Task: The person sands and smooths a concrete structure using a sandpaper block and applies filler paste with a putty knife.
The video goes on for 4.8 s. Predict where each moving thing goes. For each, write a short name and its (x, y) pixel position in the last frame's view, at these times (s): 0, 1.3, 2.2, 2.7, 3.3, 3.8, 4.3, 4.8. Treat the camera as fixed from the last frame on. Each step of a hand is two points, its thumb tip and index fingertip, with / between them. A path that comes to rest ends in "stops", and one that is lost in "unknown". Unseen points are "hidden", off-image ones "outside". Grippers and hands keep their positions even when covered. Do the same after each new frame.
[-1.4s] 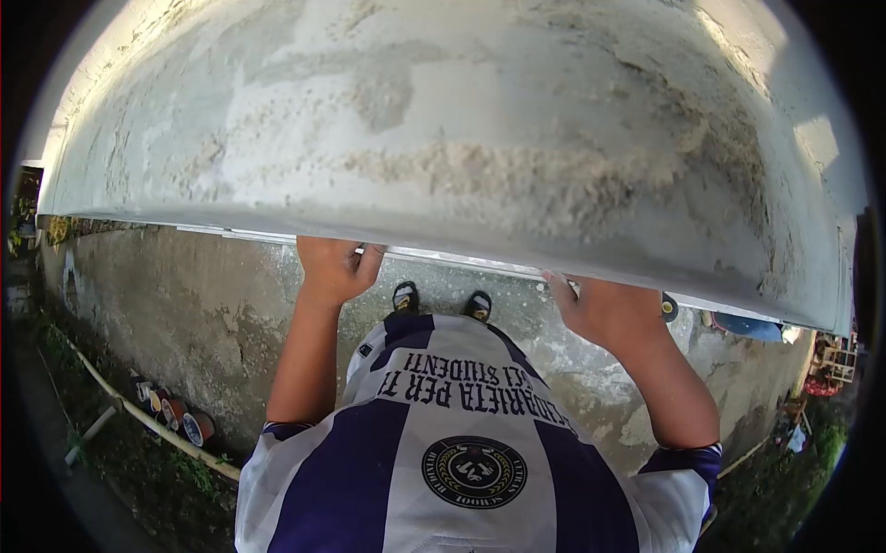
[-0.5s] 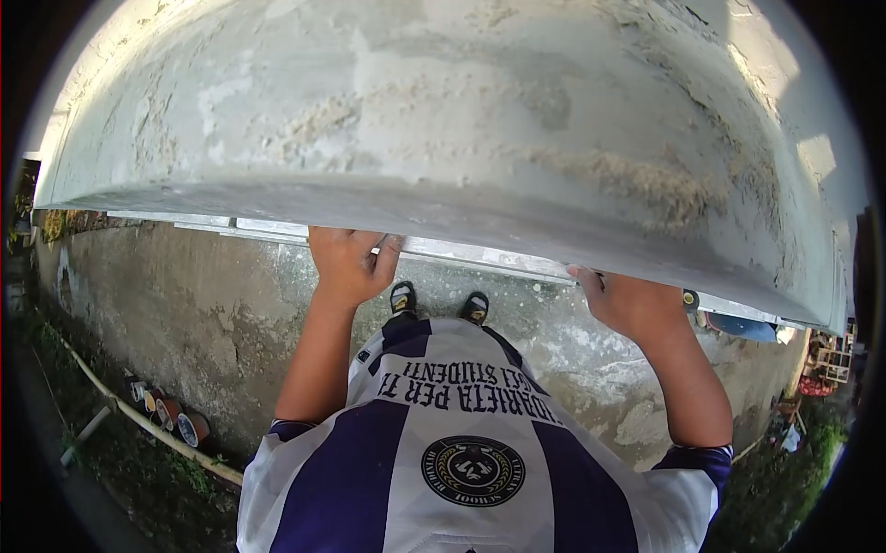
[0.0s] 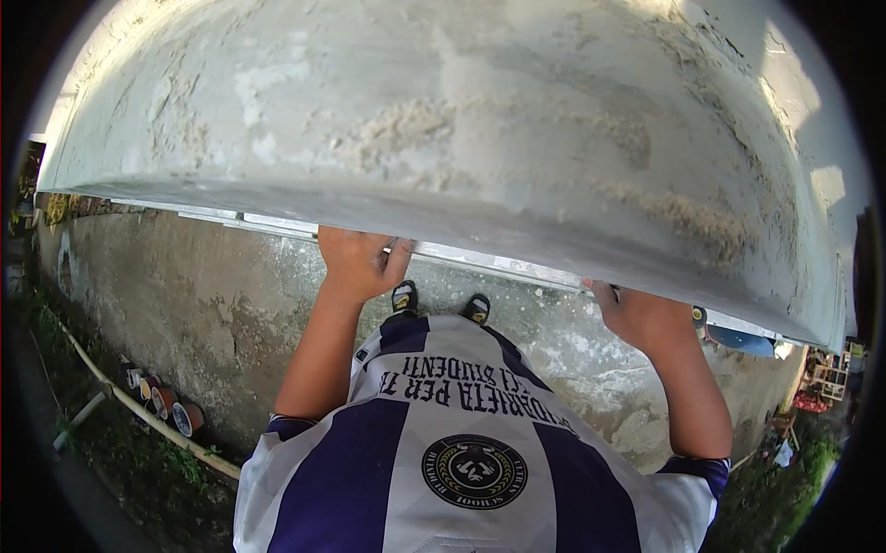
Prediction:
putty knife with yellow-stained blade: (590, 283) (522, 256) (516, 257) (520, 263) (572, 277) (590, 279) (580, 276) (579, 277)
right hand: (591, 277)/(601, 254) (545, 265)/(546, 240) (537, 270)/(543, 247) (540, 275)/(546, 258) (588, 282)/(594, 262) (592, 274)/(596, 252) (586, 273)/(591, 252) (580, 279)/(587, 256)

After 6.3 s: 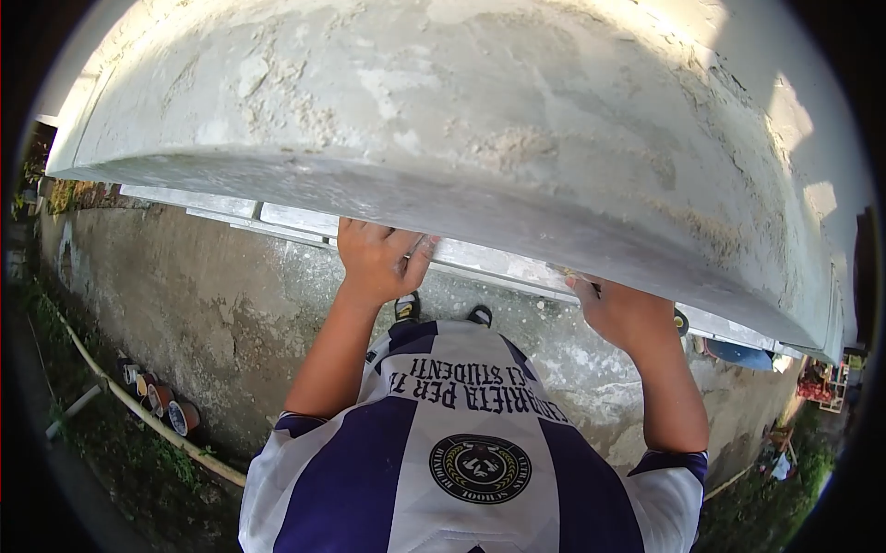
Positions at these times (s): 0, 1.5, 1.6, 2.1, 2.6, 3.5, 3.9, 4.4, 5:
putty knife with yellow-stained blade: (568, 274) (582, 292) (567, 287) (545, 275) (542, 275) (536, 273) (553, 275) (528, 267) (528, 267)
right hand: (578, 280)/(585, 253) (585, 299)/(592, 277) (579, 294)/(586, 273) (558, 286)/(566, 270) (563, 289)/(572, 271) (549, 279)/(557, 263) (562, 279)/(567, 257) (537, 270)/(545, 252) (533, 263)/(547, 241)

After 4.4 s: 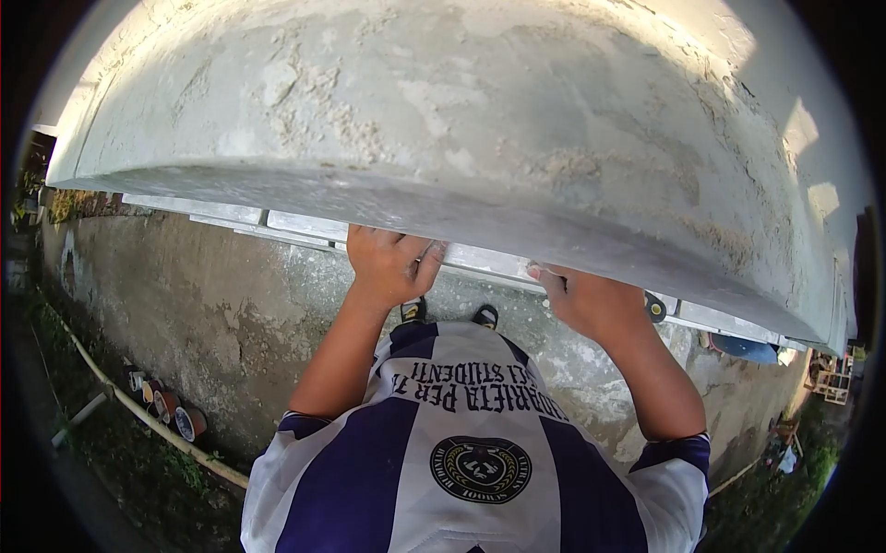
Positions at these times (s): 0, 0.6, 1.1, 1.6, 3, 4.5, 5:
putty knife with yellow-stained blade: (537, 267) (537, 266) (536, 266) (534, 272) (547, 276) (563, 280) (565, 277)
right hand: (546, 269)/(553, 252) (543, 262)/(555, 240) (556, 275)/(555, 257) (547, 288)/(546, 271) (556, 290)/(563, 275) (566, 289)/(571, 271) (568, 292)/(569, 272)

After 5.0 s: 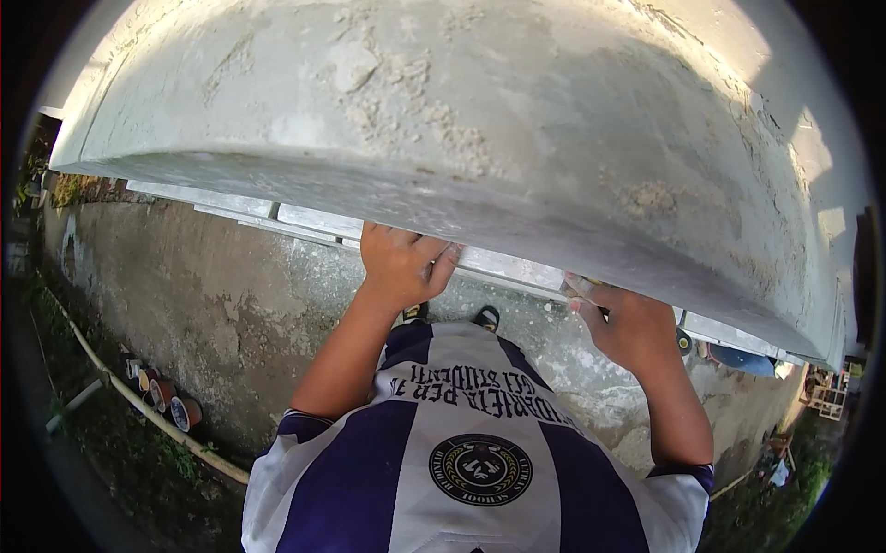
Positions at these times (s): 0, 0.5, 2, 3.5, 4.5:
putty knife with yellow-stained blade: (577, 285) (578, 280) (588, 288) (559, 270) (516, 268)
folded gray sandpaper block: hidden hidden hidden (437, 235) (399, 227)
left hand: (452, 247)/(449, 235) (455, 245)/(448, 237) (454, 247)/(451, 233) (434, 244)/(435, 229) (407, 228)/(398, 220)
right hand: (581, 299)/(582, 280) (575, 302)/(580, 284) (589, 297)/(592, 273) (554, 292)/(560, 275) (516, 294)/(519, 273)

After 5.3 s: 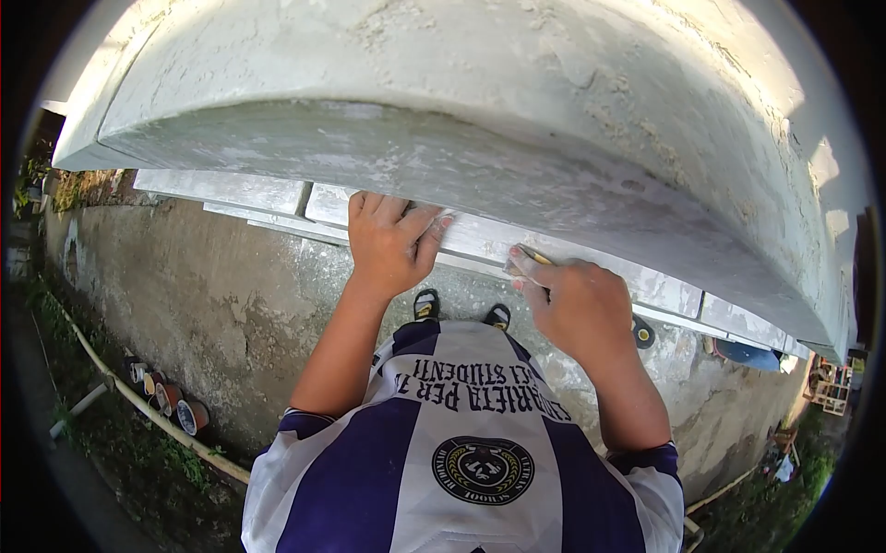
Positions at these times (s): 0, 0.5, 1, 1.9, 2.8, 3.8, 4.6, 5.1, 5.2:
putty knife with yellow-stained blade: (530, 259) (600, 277) (594, 271) (610, 303) (611, 289) (641, 330) (603, 279) hidden hidden
folded gray sandpaper block: (436, 223) (436, 224) (437, 224) (488, 238) (575, 304) (639, 301) (719, 319) (713, 328) (711, 327)
left hand: (442, 224)/(437, 212) (442, 223)/(437, 211) (444, 224)/(436, 216) (481, 253)/(482, 227) (588, 353)/(583, 299) (607, 361)/(653, 307) (571, 293)/(595, 260) (581, 267)/(587, 238) (583, 269)/(585, 242)
right hand: (526, 285)/(525, 272) (599, 297)/(602, 285) (591, 288)/(593, 265) (610, 316)/(607, 286) (601, 311)/(628, 264) (641, 331)/(652, 300) (714, 306)/(722, 296) (708, 314)/(716, 305) (707, 312)/(717, 302)

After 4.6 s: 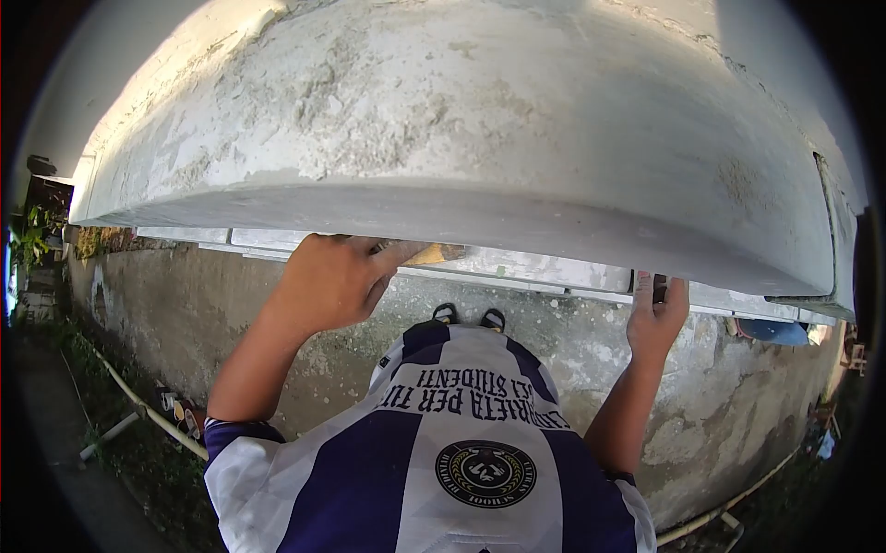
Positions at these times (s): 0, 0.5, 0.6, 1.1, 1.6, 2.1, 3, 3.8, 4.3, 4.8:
folded gray sandpaper block: (659, 286) (656, 300) (646, 297) (646, 295) (642, 296) (642, 296) (643, 298) (641, 290) stops
left hand: (394, 272)/(412, 236) (400, 245)/(404, 216) (404, 248)/(408, 222) (422, 244)/(425, 218) (423, 237)/(443, 205) (433, 235)/(452, 204) (421, 223)/(437, 193) (437, 236)/(442, 209) (399, 249)/(404, 219) (412, 242)/(417, 215)
right hand: (648, 270)/(657, 255) (645, 282)/(655, 269) (638, 280)/(650, 264) (633, 285)/(650, 265) (627, 288)/(643, 268) unknown

